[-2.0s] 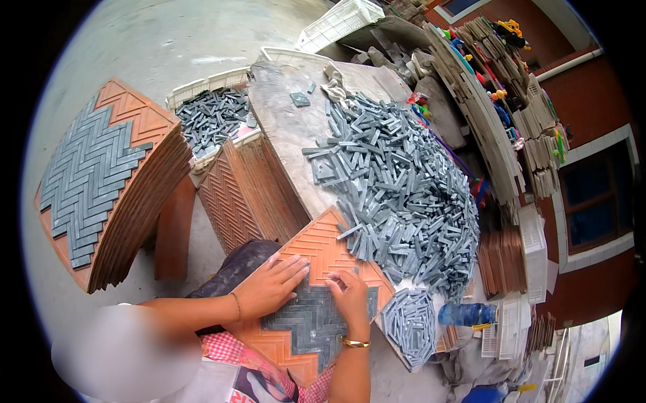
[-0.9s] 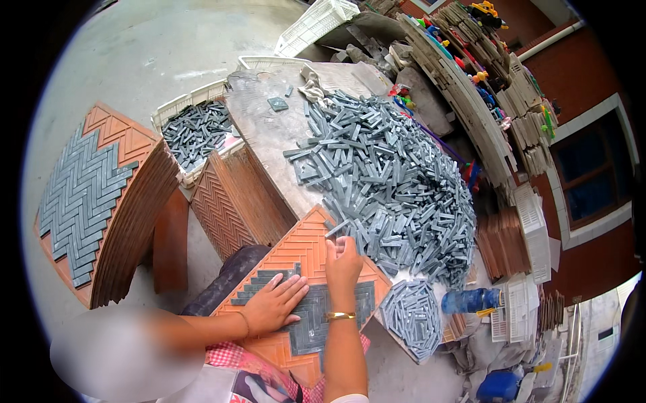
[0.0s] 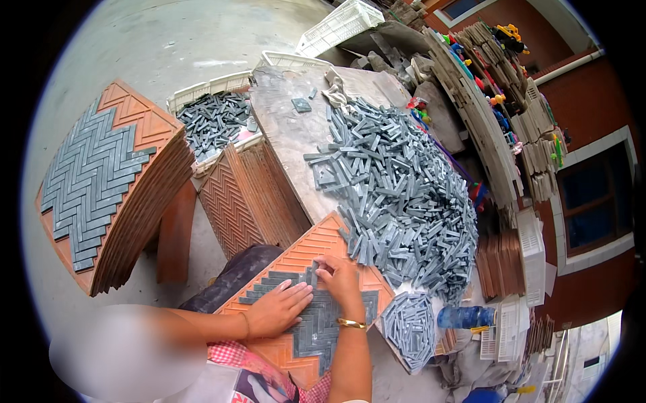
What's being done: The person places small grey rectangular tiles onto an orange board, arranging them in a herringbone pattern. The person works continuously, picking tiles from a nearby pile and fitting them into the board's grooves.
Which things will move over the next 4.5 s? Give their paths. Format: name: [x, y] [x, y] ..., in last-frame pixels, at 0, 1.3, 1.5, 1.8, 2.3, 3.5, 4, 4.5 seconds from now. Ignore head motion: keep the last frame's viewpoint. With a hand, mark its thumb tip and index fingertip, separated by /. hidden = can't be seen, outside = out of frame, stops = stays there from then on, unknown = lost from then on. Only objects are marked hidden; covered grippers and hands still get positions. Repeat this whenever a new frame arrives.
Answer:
small grey tile: hidden [347, 239] [347, 239] [346, 239] [296, 261] hidden hidden hidden
small grey tile: hidden hidden hidden hidden hidden [356, 247] [329, 245] [312, 258]
left hand: [298, 322]/[309, 297] [261, 293]/[269, 277] [276, 275]/[281, 264] [284, 272]/[284, 267] [274, 269]/[275, 263] [304, 288]/[311, 255] [293, 302]/[295, 265] [289, 303]/[289, 266]
right hand: [320, 271]/[318, 260] [303, 274]/[305, 265] [310, 268]/[312, 259] [347, 247]/[352, 237] [305, 266]/[306, 259] [353, 251]/[354, 251] [333, 252]/[326, 246] [321, 262]/[321, 253]

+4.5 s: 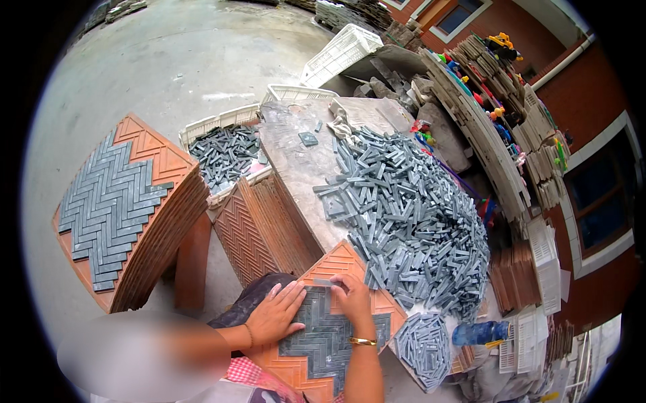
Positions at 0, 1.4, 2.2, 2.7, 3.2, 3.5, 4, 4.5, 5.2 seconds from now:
small grey tile: hidden [374, 287] [340, 290] [333, 300] hidden hidden hidden hidden hidden
small grey tile: hidden hidden hidden hidden [375, 277] [365, 285] [351, 297] [341, 309] hidden
small grey tile: hidden hidden hidden hidden [370, 272] [361, 281] [340, 285] [340, 292] [338, 290]
left hand: [304, 326]/[303, 291] [315, 284]/[318, 279] [307, 286]/[317, 276] [313, 291]/[323, 276] [329, 320]/[337, 288] [325, 309]/[333, 283] [332, 291]/[340, 281] [334, 285]/[338, 281] [332, 285]/[337, 281]
right hand: [333, 287]/[333, 279] [371, 282]/[382, 285] [343, 296]/[345, 290] [335, 295]/[338, 290] [369, 282]/[380, 279] [355, 290]/[368, 288] [348, 305]/[354, 300] [350, 314]/[351, 306] [340, 295]/[346, 289]

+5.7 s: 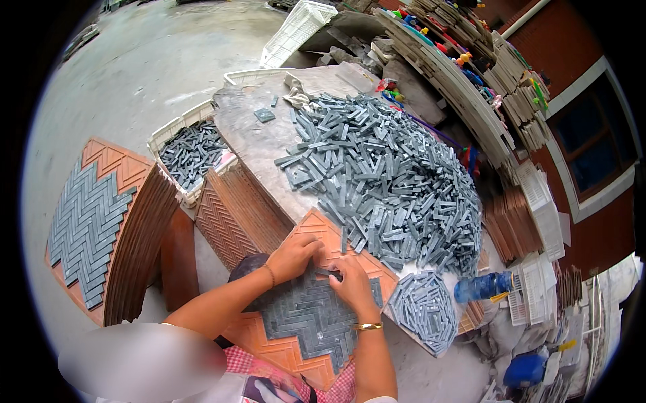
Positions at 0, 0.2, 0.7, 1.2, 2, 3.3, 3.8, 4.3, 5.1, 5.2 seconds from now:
small grey tile: [344, 239] [344, 239] [344, 239] [345, 235] [337, 256] hidden hidden hidden hidden hidden
small grey tile: hidden hidden hidden hidden hidden hidden hidden [385, 250] [385, 273] [382, 273]
left hand: [310, 255]/[320, 247] [311, 253]/[321, 246] [316, 282]/[318, 275] [314, 286]/[319, 277] [321, 278]/[324, 272] [324, 281]/[331, 267] [349, 289]/[359, 258] [347, 295]/[342, 249] [341, 315]/[337, 271] [341, 312]/[338, 271]
right hand: [332, 276]/[335, 269] [334, 277]/[333, 269] [356, 260]/[357, 255] [338, 246]/[347, 242] [341, 258]/[343, 252] [380, 244]/[380, 243] [368, 247]/[377, 239] [384, 259]/[388, 256] [382, 284]/[384, 280] [379, 284]/[382, 280]

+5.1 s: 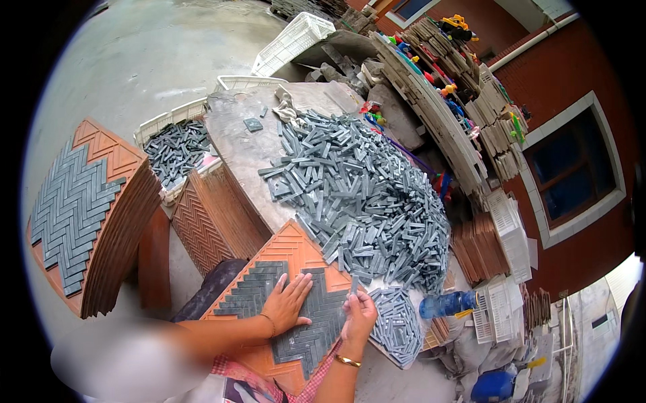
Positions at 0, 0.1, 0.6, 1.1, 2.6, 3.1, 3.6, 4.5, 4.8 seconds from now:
small grey tile: [354, 285] [352, 284] [345, 292] [341, 313] hidden hidden hidden hidden hidden
left hand: [311, 323]/[309, 281] [311, 320]/[310, 281] [304, 316]/[307, 284] [291, 284]/[293, 281] [280, 329]/[288, 309] [273, 309]/[279, 296] [295, 273]/[296, 252] [293, 294]/[294, 268] [291, 293]/[294, 267]
right hand: [351, 294]/[354, 291] [349, 295]/[351, 291] [342, 301]/[345, 298] [340, 314]/[343, 311] [304, 277]/[306, 274] [294, 272]/[300, 268] [321, 260]/[326, 262] [303, 260]/[310, 256] [301, 255]/[302, 244]

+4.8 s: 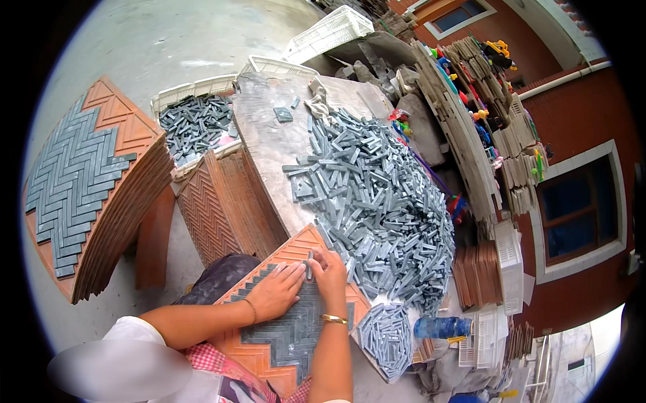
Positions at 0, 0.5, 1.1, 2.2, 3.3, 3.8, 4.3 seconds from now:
small grey tile: hidden hidden [350, 268] [303, 287] [300, 257] [291, 263] hidden
left hand: [297, 299]/[304, 274] [298, 299]/[307, 276] [305, 303]/[313, 280] [291, 294]/[295, 292] [272, 288]/[278, 256] [271, 285]/[279, 256] [280, 264]/[280, 262]
right hand: [313, 261]/[316, 250] [319, 259]/[320, 250] [338, 265]/[346, 262] [321, 292]/[318, 287] [305, 264]/[306, 256] [301, 260]/[301, 255] [324, 246]/[327, 241]

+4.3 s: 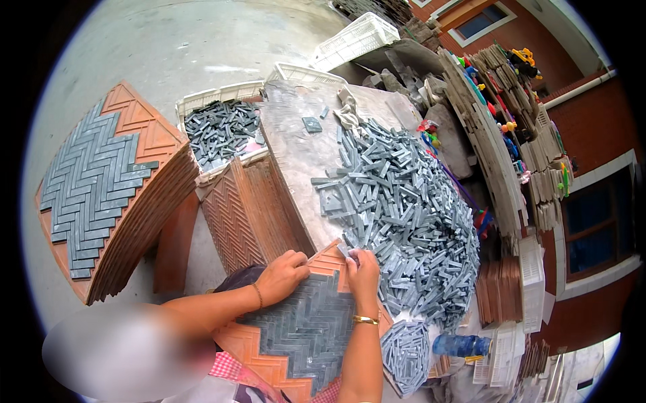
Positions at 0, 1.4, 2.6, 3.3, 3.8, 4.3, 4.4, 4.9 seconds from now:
small grey tile: [345, 252] [317, 265] hidden hidden hidden hidden hidden hidden
left hand: [303, 276]/[303, 275] [306, 275]/[309, 265] [307, 275]/[309, 269] [311, 280]/[316, 249] [314, 289]/[323, 255] [309, 286]/[324, 249] [311, 284]/[323, 246] [297, 285]/[307, 247]
right hand: [349, 259]/[351, 254] [323, 263]/[323, 261] [347, 255]/[349, 248] [368, 272]/[369, 265] [363, 300]/[362, 295] [358, 366]/[358, 362] [358, 364]/[363, 359] [345, 352]/[354, 349]

